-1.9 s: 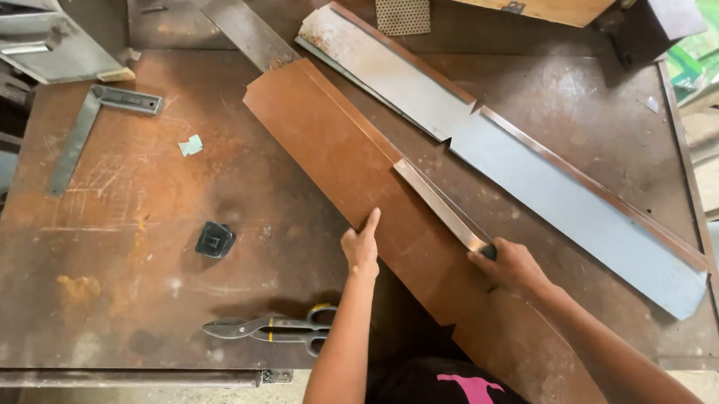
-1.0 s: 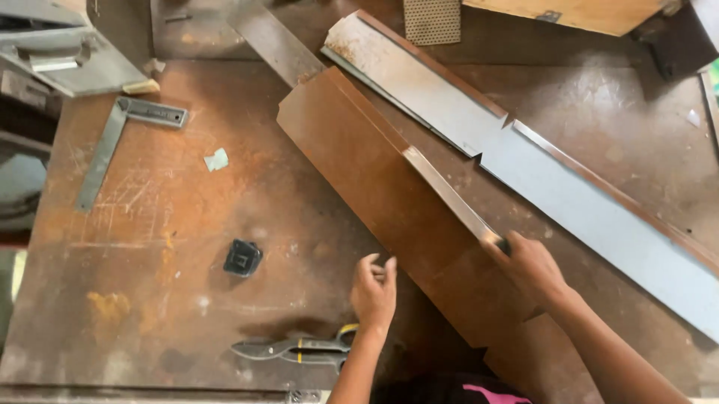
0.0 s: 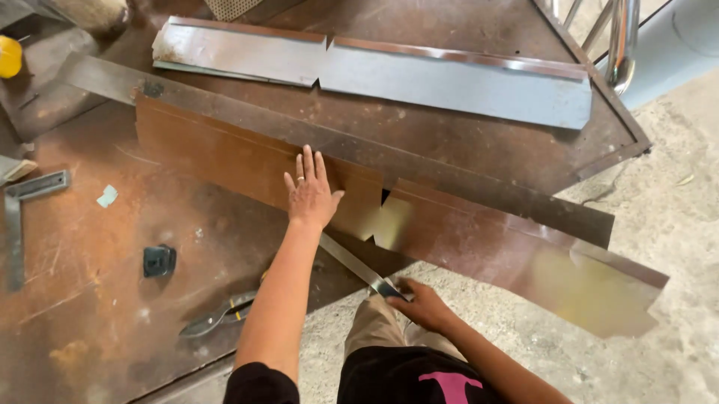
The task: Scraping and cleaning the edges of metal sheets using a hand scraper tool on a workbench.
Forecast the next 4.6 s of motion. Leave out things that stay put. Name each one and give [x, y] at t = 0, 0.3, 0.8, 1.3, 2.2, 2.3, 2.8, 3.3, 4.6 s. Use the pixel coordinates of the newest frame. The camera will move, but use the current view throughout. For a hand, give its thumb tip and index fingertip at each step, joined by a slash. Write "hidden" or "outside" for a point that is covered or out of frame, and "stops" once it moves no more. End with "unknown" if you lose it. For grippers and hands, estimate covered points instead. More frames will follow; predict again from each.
notched metal sheet, brown on one side and grey on the other: [393, 215] [394, 219] [365, 187] [272, 38] [272, 255] [275, 251] [272, 230] [307, 218] [325, 143]
left hand: [340, 194]/[316, 155] [356, 209]/[331, 160] [359, 238]/[341, 176] [232, 76]/[214, 59] [244, 273]/[245, 280] [245, 273]/[246, 286] [244, 295]/[253, 303] [347, 366]/[348, 384] [379, 203]/[399, 224]
right hand: [393, 302]/[400, 290] [480, 278]/[473, 271] [545, 236]/[535, 235] unknown

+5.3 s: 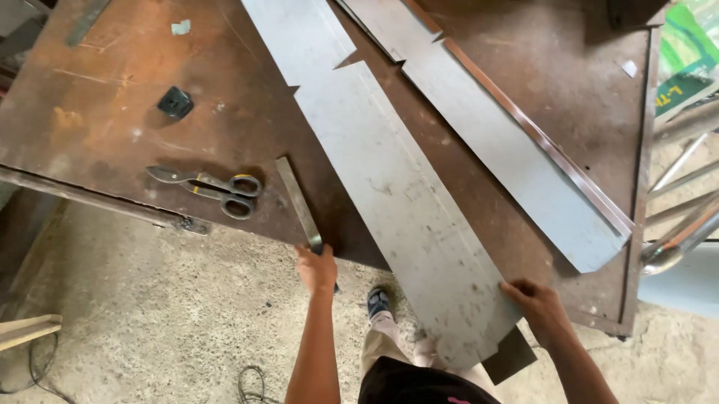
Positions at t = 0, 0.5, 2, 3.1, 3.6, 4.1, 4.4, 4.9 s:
notched metal sheet, brown on one side and grey on the other: [348, 123] [397, 118] [406, 164] [385, 137] [386, 133] [391, 146] [399, 186] [400, 182]
flat metal scraper with dark handle: [307, 222] [450, 239] [576, 259] [576, 259] [576, 259] [568, 266] [543, 261] [575, 287]
left hand: [327, 248]/[311, 247] [435, 286]/[449, 281] [426, 281]/[420, 283] [429, 296]/[430, 301] [434, 303]/[431, 302] [445, 302]/[403, 293] [492, 308]/[456, 251] [494, 312]/[453, 241]
right hand: [506, 288]/[504, 288] [503, 285]/[486, 279] [506, 305]/[508, 291] [516, 314]/[509, 311] [515, 318]/[510, 317] [540, 286]/[555, 274] [532, 288]/[542, 282] [536, 296]/[533, 306]

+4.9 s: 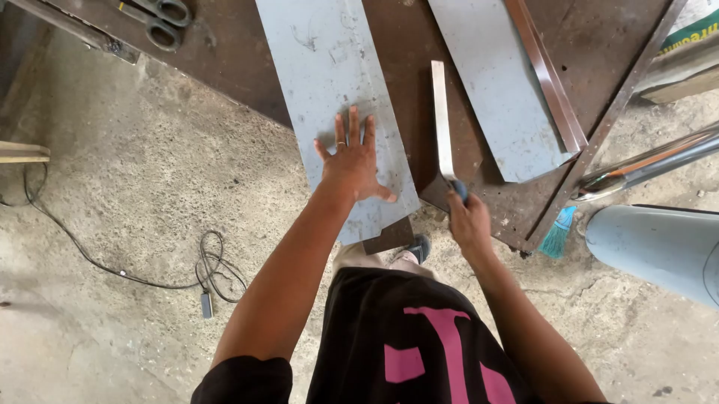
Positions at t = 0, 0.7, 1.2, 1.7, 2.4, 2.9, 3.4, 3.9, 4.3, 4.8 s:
notched metal sheet, brown on one side and grey on the other: [315, 28] outside outside outside outside outside outside outside outside outside
flat metal scraper with dark handle: [445, 155] [481, 98] [435, 80] [409, 88] outside outside outside outside outside outside
left hand: [392, 198]/[369, 115] [389, 194]/[360, 114] [385, 190]/[361, 115] [356, 85]/outside [353, 68]/outside [350, 60]/outside [349, 62]/outside [347, 61]/outside [343, 64]/outside [374, 150]/[354, 62]
right hand: [449, 197]/[445, 207] [486, 186]/[471, 208] [449, 158]/[444, 177] [407, 184]/[423, 173] [431, 50]/[435, 70] [388, 0]/[398, 31] outside outside/[391, 27] [406, 113]/[410, 135] [556, 71]/[532, 90]

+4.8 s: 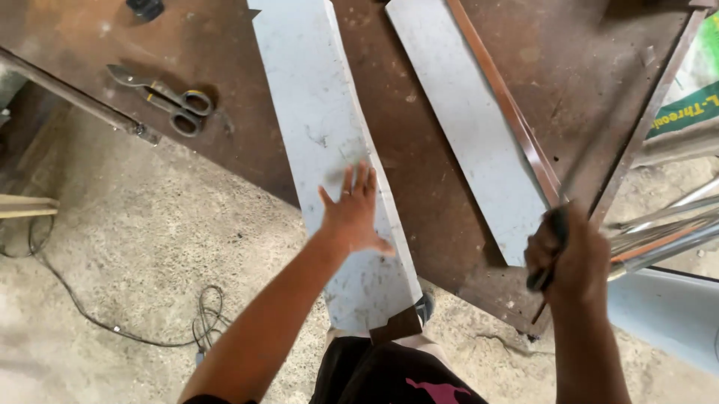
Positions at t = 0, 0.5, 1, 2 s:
notched metal sheet, brown on one side and grey on the other: [303, 56] [299, 88] [316, 95] [299, 61]
flat metal scraper with dark handle: [573, 174] [523, 227] [426, 319] [402, 220]
left hand: [386, 248]/[367, 162] [387, 265]/[367, 176] [389, 263]/[368, 172] [386, 276]/[370, 186]
right hand: [568, 208]/[545, 221] [510, 262]/[498, 290] [462, 357]/[466, 374] [415, 222]/[424, 253]

